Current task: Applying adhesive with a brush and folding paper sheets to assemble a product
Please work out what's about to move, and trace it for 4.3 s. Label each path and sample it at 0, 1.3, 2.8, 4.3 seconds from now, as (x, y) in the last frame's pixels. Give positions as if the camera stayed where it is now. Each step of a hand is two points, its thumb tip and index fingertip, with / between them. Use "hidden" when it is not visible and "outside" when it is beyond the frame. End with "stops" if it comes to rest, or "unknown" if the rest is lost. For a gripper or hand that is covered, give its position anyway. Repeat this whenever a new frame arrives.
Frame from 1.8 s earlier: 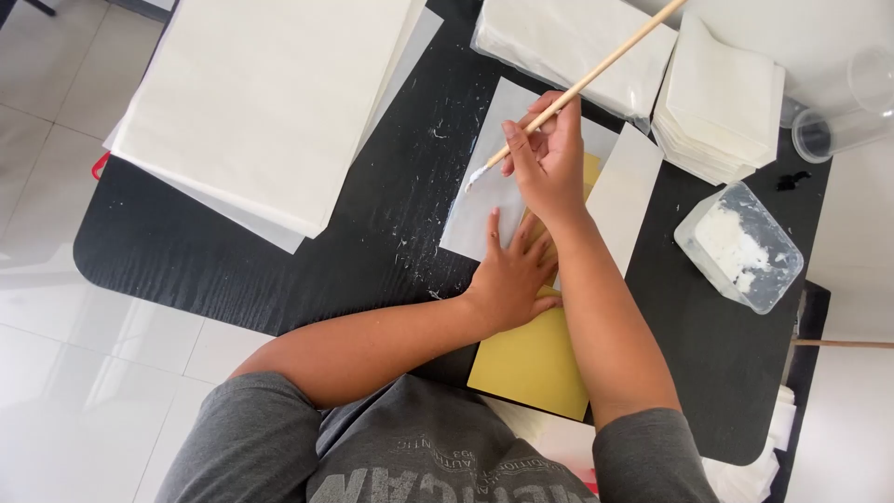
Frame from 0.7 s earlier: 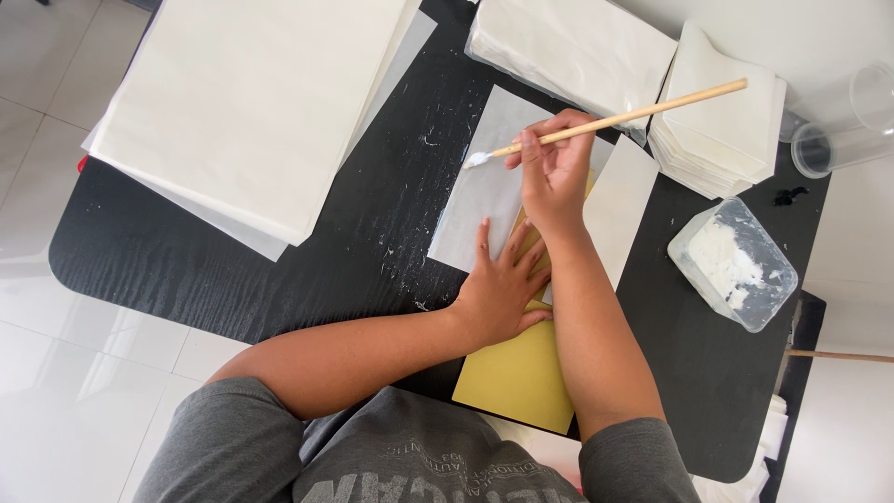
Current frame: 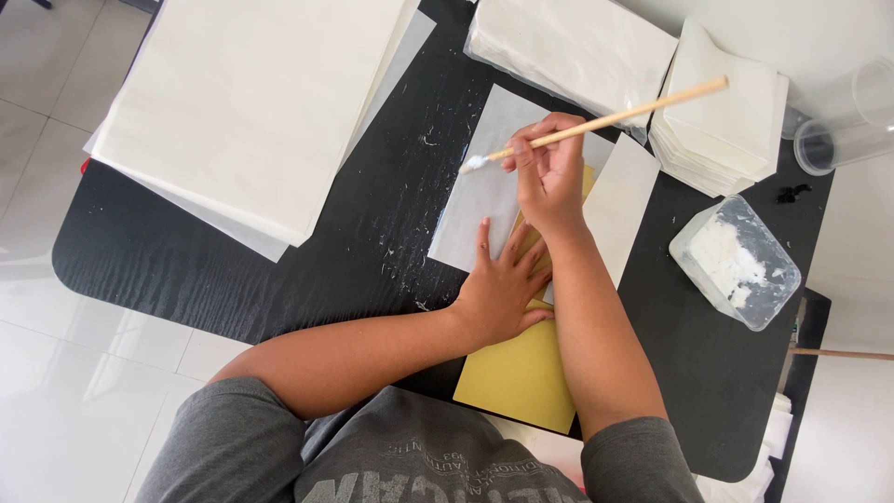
long wooden glue brush: (594, 124) (769, 169) (890, 320) (592, 76)
right hand: (520, 142)/(540, 129) (652, 181)/(681, 166) (832, 300)/(822, 295) (544, 91)/(541, 88)

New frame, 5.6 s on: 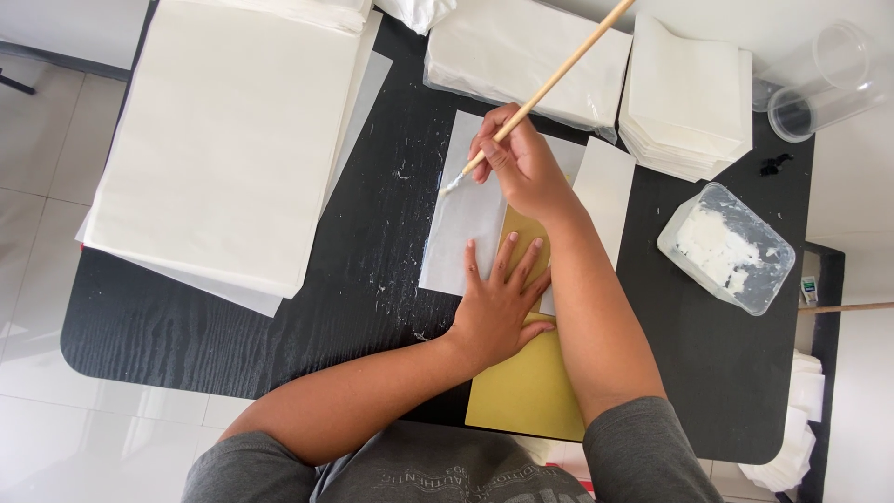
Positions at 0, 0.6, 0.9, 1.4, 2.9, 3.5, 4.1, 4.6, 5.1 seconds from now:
long wooden glue brush: (539, 95) (552, 81) (538, 93) (562, 99) (593, 120) outside outside (817, 182) (543, 93)
right hand: (484, 140)/(482, 137) (492, 123)/(497, 121) (486, 136)/(490, 135) (496, 130)/(499, 126) (524, 125)/(525, 115) (809, 233)/(811, 228) (818, 245)/(820, 248) (776, 173)/(778, 152) (523, 96)/(520, 92)

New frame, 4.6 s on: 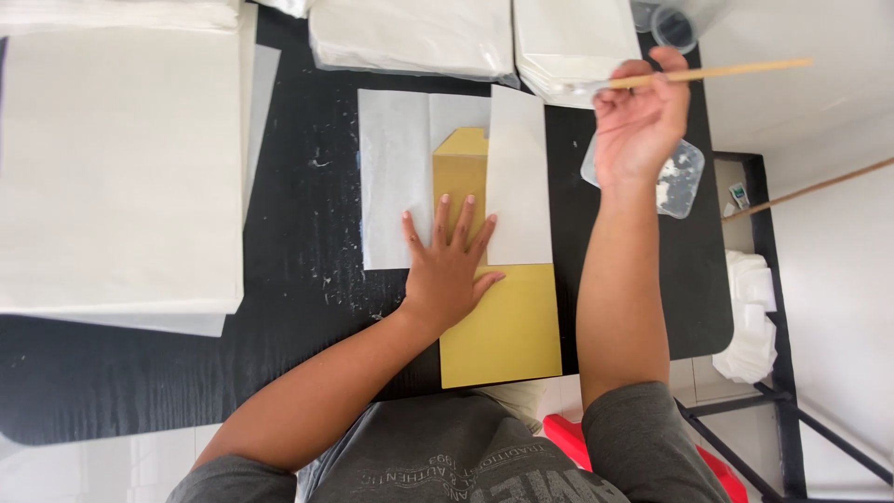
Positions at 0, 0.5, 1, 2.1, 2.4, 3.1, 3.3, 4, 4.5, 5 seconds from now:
long wooden glue brush: (691, 74) (432, 46) (449, 31) (469, 23) (432, 45) (416, 57) (463, 25) (459, 23) (473, 27) (484, 28)
right hand: (657, 75)/(654, 55) (413, 53)/(410, 50) (403, 66)/(404, 63) (407, 61)/(409, 61) (394, 86)/(395, 84) (387, 96)/(387, 92) (397, 69)/(399, 66) (396, 72)/(397, 69) (404, 57)/(403, 52) (408, 57)/(410, 54)

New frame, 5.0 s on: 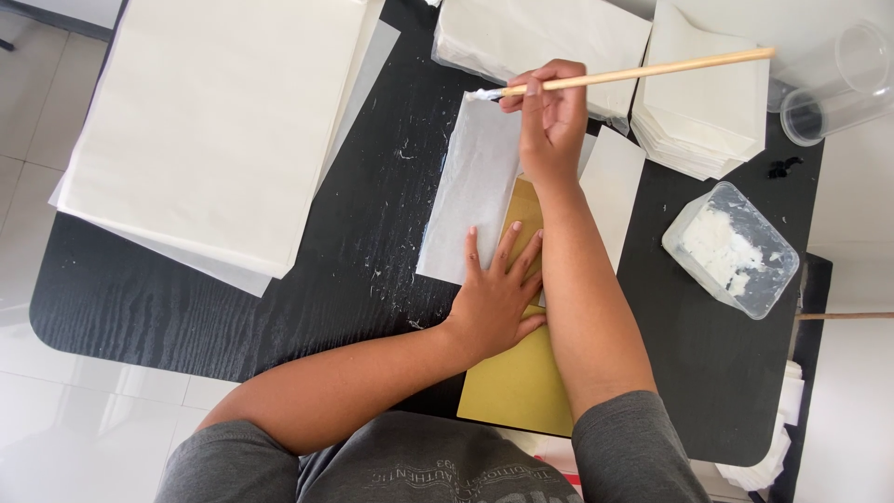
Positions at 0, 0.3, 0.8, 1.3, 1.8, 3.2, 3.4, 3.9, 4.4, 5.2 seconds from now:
long wooden glue brush: (623, 74) (583, 64) (599, 72) (591, 81) (588, 83) (627, 131) (588, 140) (785, 258) (764, 271) (761, 283)
right hand: (532, 80)/(534, 78) (500, 98)/(504, 93) (516, 84)/(518, 79) (514, 82)/(511, 78) (515, 86)/(514, 84) (598, 87)/(587, 54) (579, 140)/(619, 50) (786, 259)/(844, 233) (773, 255)/(787, 251) (704, 309)/(712, 302)

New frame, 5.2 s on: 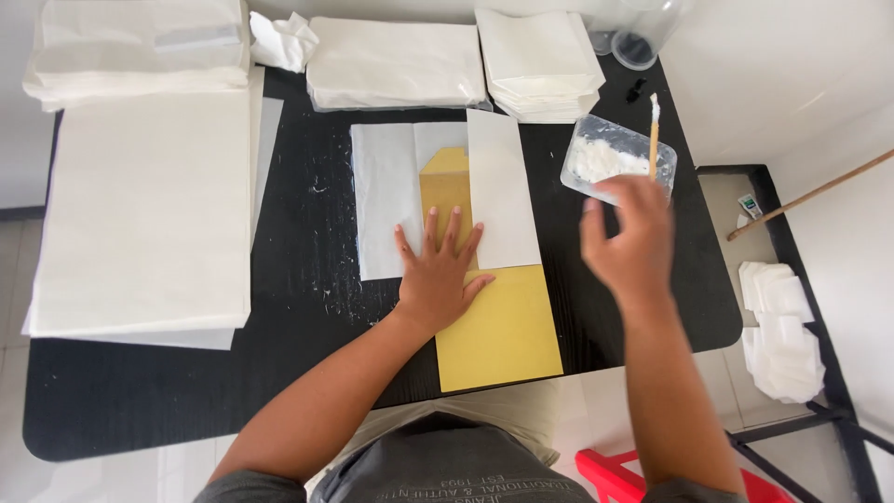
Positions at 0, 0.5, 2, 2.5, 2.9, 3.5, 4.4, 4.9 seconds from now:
white paper sheet: (420, 197) (420, 197) (420, 192) (427, 200) (446, 200) (464, 191) (474, 191) (476, 192)
left hand: (494, 277)/(481, 229) (494, 275)/(481, 226) (381, 123)/(377, 104) (404, 181)/(355, 155) (454, 279)/(392, 235) (434, 253)/(429, 236) (463, 251)/(466, 210) (493, 295)/(485, 237)
right hand: (595, 202)/(594, 192) (484, 206)/(493, 166) (486, 202)/(492, 160) (487, 204)/(493, 162) (481, 201)/(491, 164) (481, 200)/(490, 165) (502, 197)/(492, 159) (503, 197)/(493, 159)

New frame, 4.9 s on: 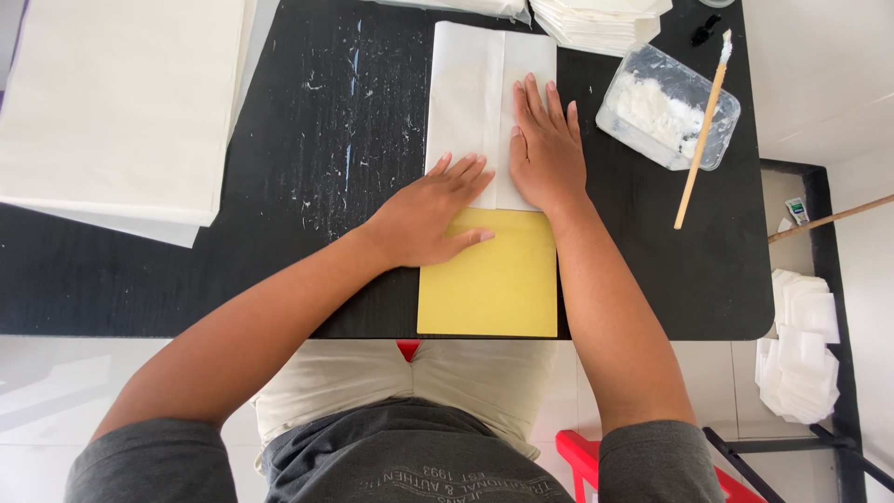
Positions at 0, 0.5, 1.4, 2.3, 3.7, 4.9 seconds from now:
white paper sheet: (490, 117) (490, 116) (492, 116) (489, 118) (493, 115) (455, 128)
yellow cardboard template: (489, 212) (489, 212) (489, 212) (489, 212) (489, 212) (447, 225)
left hand: (490, 238)/(492, 172) (497, 223)/(510, 172) (484, 132)/(505, 104) (513, 91)/(516, 40) (507, 198)/(521, 132) (452, 214)/(454, 163)
right hand: (521, 130)/(517, 84) (521, 131)/(516, 84) (517, 129)/(515, 88) (520, 128)/(519, 81) (530, 127)/(528, 87) (474, 204)/(485, 159)

